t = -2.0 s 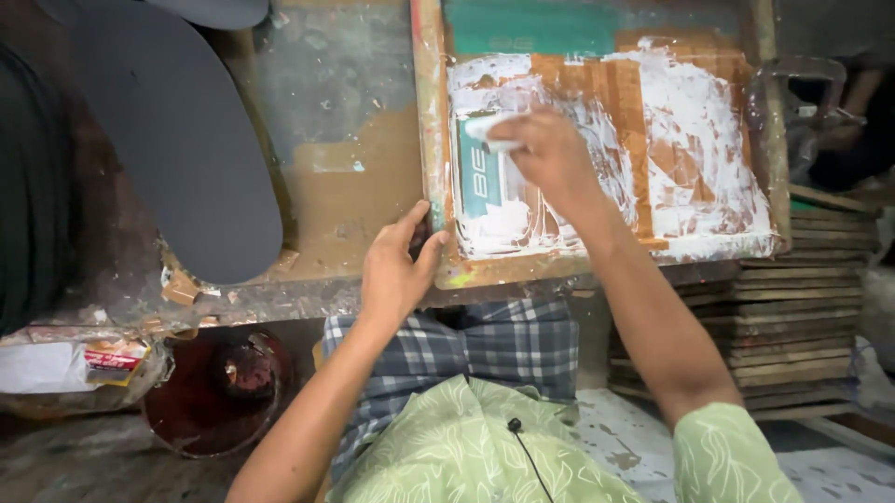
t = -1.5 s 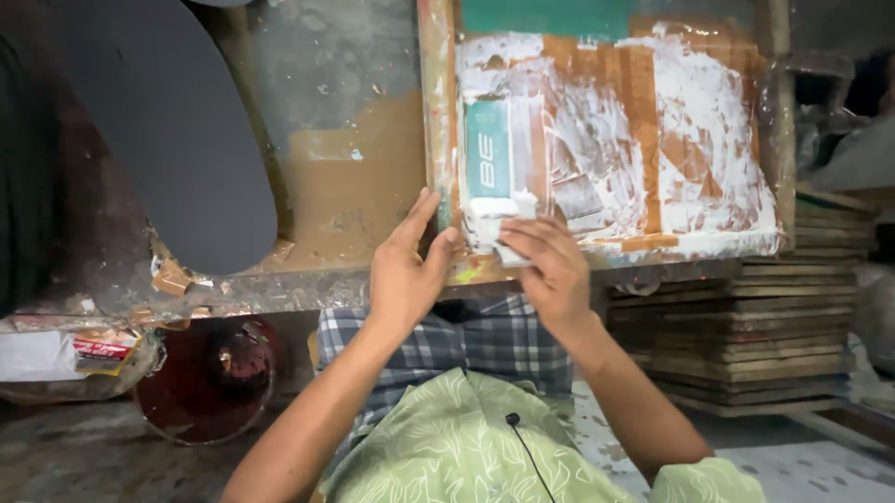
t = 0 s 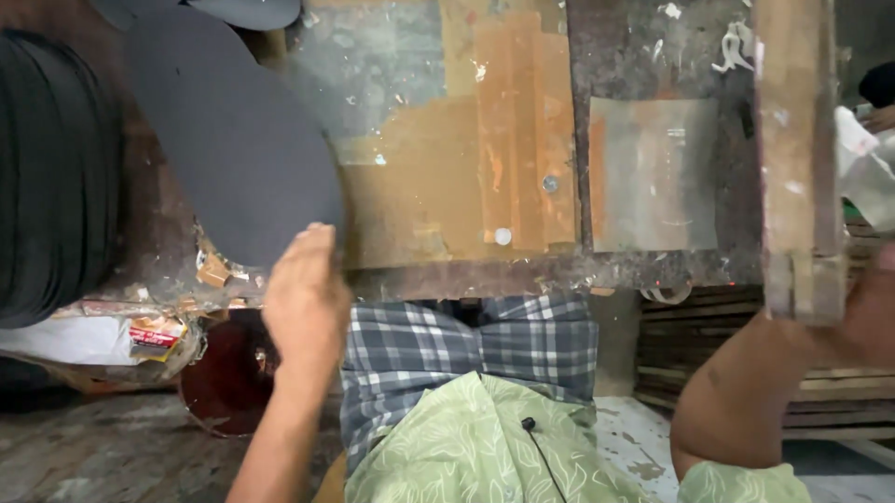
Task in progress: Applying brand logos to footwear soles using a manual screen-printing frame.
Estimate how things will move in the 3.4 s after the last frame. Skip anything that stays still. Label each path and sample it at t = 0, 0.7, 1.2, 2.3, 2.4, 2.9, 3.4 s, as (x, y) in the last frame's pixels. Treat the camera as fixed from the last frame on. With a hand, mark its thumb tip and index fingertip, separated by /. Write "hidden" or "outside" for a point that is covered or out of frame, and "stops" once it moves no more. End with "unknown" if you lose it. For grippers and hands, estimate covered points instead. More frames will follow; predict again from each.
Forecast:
wooden screen-printing frame: hidden (776, 175) (784, 157) (560, 126) (553, 127) (570, 139) (583, 127)
small ink-covered squeegee: hidden (857, 196) (864, 197) (528, 175) (547, 214) (494, 241) (485, 150)
black footwear sole: (245, 147) (488, 130) (488, 96) hidden hidden hidden hidden
left hand: (333, 262)/(320, 225) (555, 284)/(541, 200) (561, 233)/(543, 157) (407, 216)/(401, 180) (411, 220)/(400, 183) (423, 220)/(410, 190) (439, 243)/(410, 200)

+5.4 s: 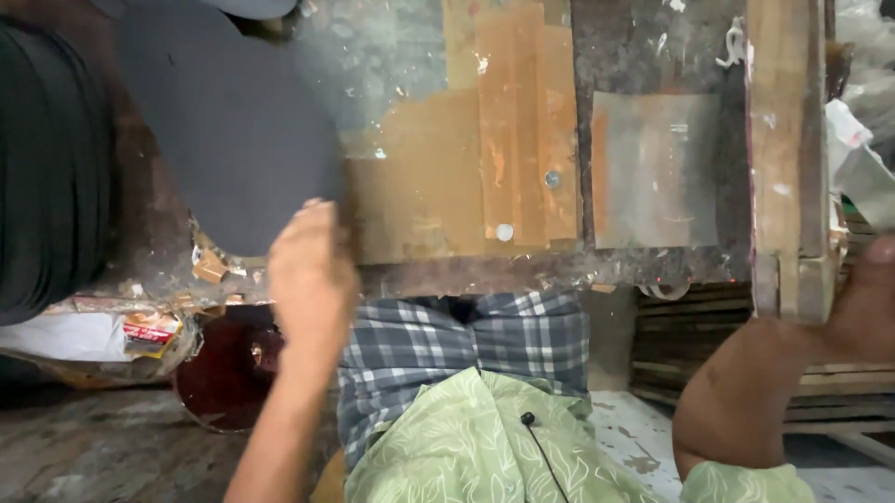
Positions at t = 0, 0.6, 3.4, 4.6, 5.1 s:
wooden screen-printing frame: (790, 140) (796, 193) (791, 140) (712, 125) hidden
small ink-covered squeegee: (860, 161) (893, 192) (869, 159) (772, 157) hidden
black footwear sole: (249, 133) (494, 109) hidden hidden hidden
black footwear sole: hidden (216, 142) (248, 118) (501, 100) (486, 83)
left hand: (353, 239)/(326, 201) (580, 265)/(558, 185) (360, 231)/(347, 202) (603, 299)/(619, 184) (525, 211)/(542, 175)
right hand: outside (860, 265)/(825, 219) outside (765, 227)/(796, 196) unknown

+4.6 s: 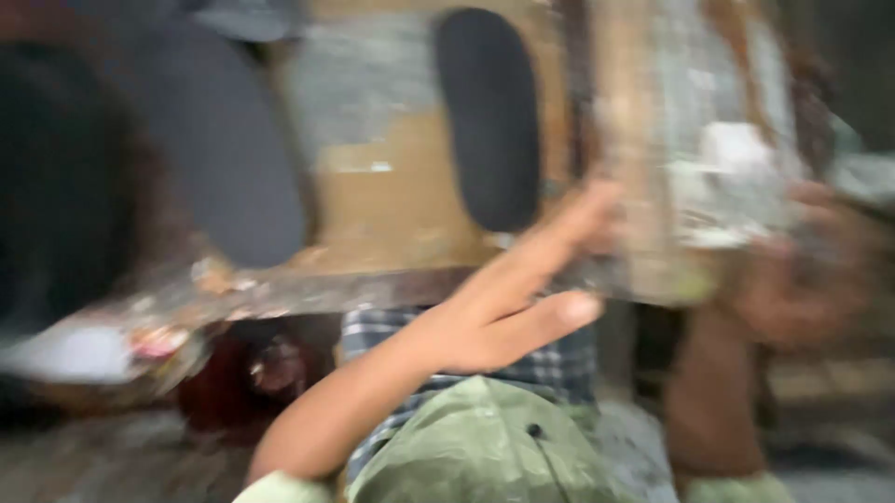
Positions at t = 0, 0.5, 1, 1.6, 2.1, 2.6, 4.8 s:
wooden screen-printing frame: (685, 140) hidden hidden (760, 175) (812, 195) (584, 115) (722, 137)
small ink-covered squeegee: (741, 168) hidden hidden (857, 159) (646, 215) (509, 251) (788, 140)
black footwear sole: (489, 119) (480, 108) (491, 126) (475, 108) (572, 184) hidden hidden
black footwear sole: (224, 147) (224, 147) (224, 147) (224, 147) (224, 147) (224, 147) (332, 153)
left hand: (589, 298)/(599, 192) (519, 227)/(535, 193) (517, 249)/(534, 222) (511, 221)/(533, 185) (609, 309)/(622, 259) (439, 228)/(411, 195) (424, 248)/(412, 215)

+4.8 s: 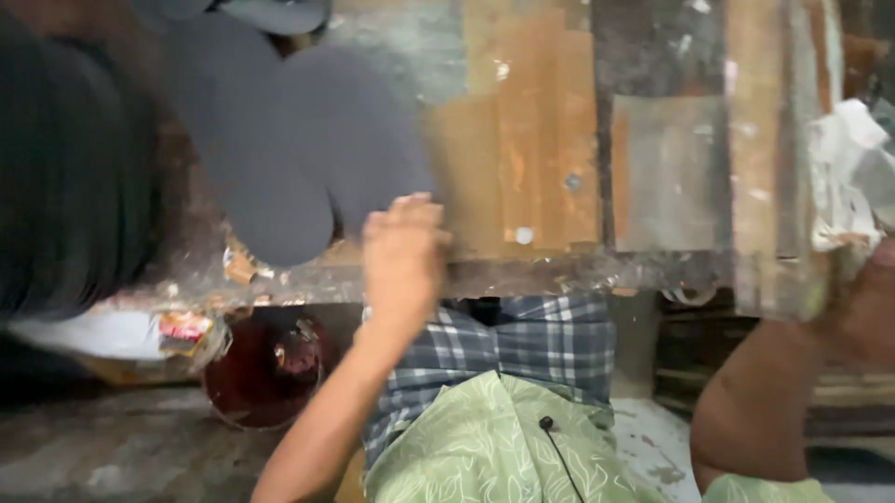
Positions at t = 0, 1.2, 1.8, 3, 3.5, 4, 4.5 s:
wooden screen-printing frame: (780, 147) (780, 188) (783, 190) (631, 104) (682, 112) (742, 121) (791, 128)
small ink-covered squeegee: (860, 154) (878, 174) (875, 174) (514, 154) (676, 170) (772, 147) (861, 126)
black footwear sole: (357, 147) (522, 102) (526, 105) hidden (488, 91) (431, 34) hidden
black footwear sole: (240, 140) (240, 140) (240, 140) (240, 140) (240, 140) (240, 140) (267, 134)
left hand: (447, 246)/(435, 211) (585, 241)/(568, 164) (546, 241)/(566, 211) (469, 227)/(447, 177) (491, 161)/(480, 115) (366, 14)/(365, 38) (358, 222)/(343, 191)
right hand: (894, 240)/outside outside outside (528, 190)/(512, 171) (714, 228)/(719, 205) unknown

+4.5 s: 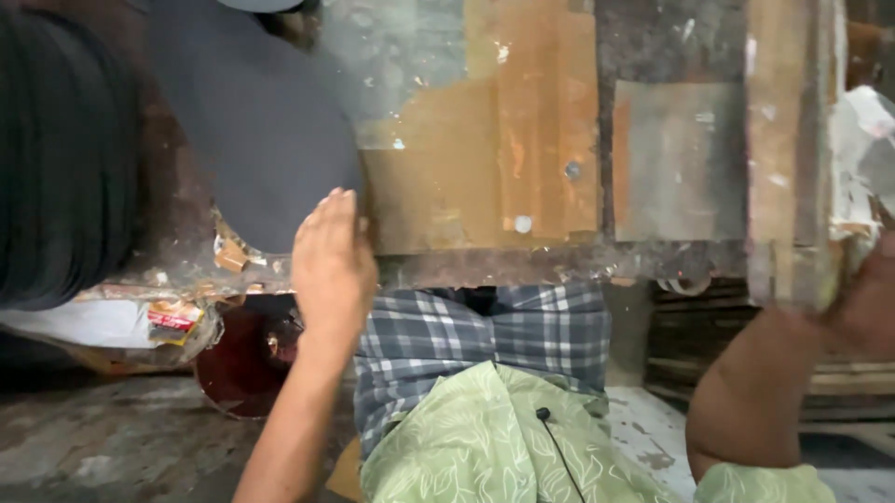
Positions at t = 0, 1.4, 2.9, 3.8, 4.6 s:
wooden screen-printing frame: (797, 140) (648, 99) (840, 138) (839, 172) (660, 90)
small ink-covered squeegee: (867, 140) (540, 168) outside outside (576, 230)
black footwear sole: hidden (235, 115) (235, 115) (542, 67) hidden
left hand: (361, 226)/(346, 194) (482, 217)/(454, 180) unknown
right hand: (890, 246)/outside (559, 183)/(542, 159) outside outside (602, 242)/(582, 214)

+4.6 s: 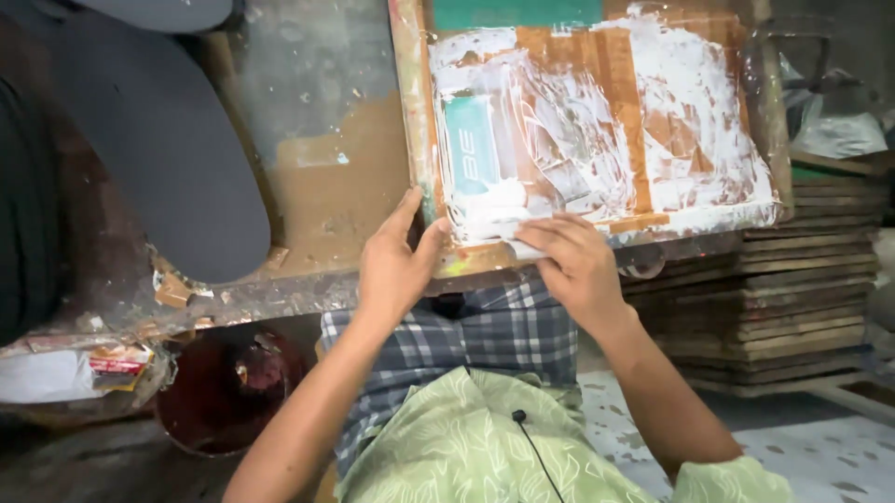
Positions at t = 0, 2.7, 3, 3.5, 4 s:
wooden screen-printing frame: (587, 105) (721, 189) (700, 181) (589, 113) (594, 111)
small ink-covered squeegee: (523, 240) (807, 178) (774, 168) (529, 238) (479, 153)
black footwear sole: (165, 147) (466, 105) (474, 122) hidden hidden
left hand: (441, 227)/(417, 195) (552, 226)/(526, 158) (543, 293)/(529, 222) (445, 230)/(413, 199) (444, 234)/(418, 197)
right hand: (549, 250)/(528, 225) (819, 237)/(791, 213) (797, 230)/(815, 204) (551, 249)/(529, 223) (498, 189)/(480, 179)

